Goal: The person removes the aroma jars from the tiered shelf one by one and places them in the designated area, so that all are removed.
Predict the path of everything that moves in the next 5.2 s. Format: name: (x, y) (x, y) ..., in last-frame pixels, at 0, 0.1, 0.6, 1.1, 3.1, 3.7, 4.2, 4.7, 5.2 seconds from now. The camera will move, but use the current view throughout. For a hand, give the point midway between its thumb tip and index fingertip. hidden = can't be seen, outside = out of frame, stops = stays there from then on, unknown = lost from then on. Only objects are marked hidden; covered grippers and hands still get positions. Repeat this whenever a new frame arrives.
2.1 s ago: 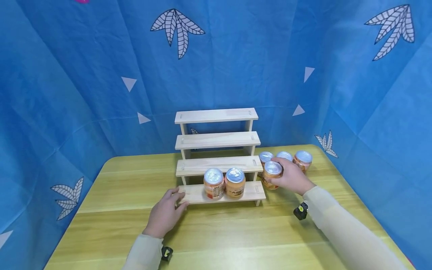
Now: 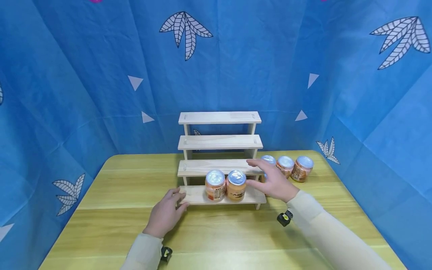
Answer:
orange aroma jar with silver lid: (236, 185) (236, 185) (236, 185) (236, 185) (240, 185) (243, 184) (245, 184) (247, 185) (252, 184)
right hand: (247, 170) (244, 172) (236, 179) (234, 180) (238, 179) (241, 179) unknown

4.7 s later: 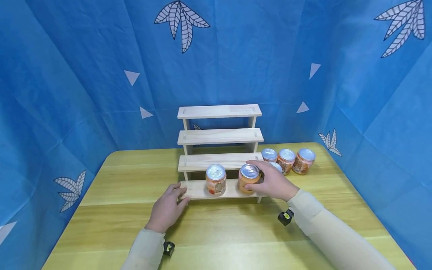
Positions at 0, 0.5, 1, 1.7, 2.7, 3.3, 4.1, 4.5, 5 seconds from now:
orange aroma jar with silver lid: (248, 179) (252, 178) (258, 178) (268, 180) (284, 182) (291, 182) (300, 173) (297, 175) (295, 176)
right hand: (246, 174) (250, 173) (255, 173) (264, 173) (279, 175) (285, 175) (296, 168) (294, 169) (292, 169)

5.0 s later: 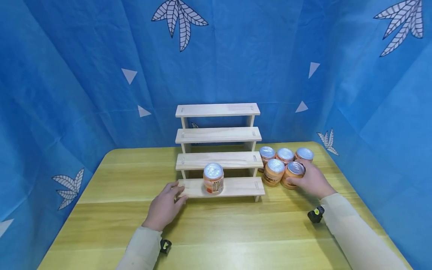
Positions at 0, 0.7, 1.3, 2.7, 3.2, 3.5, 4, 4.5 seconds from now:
right hand: (290, 169) (285, 160) (264, 163) (230, 169) (221, 172) (215, 174) stops

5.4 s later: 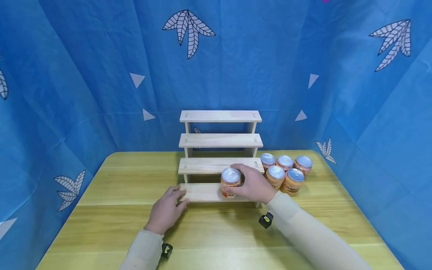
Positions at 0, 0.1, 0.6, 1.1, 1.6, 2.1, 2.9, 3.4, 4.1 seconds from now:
orange aroma jar with silver lid: (230, 183) (233, 183) (244, 183) (257, 182) (271, 177) (288, 170) (313, 168) (322, 169) (314, 182)
right hand: (228, 178) (230, 177) (241, 177) (255, 175) (270, 169) (286, 163) (312, 160) (320, 161) (313, 174)

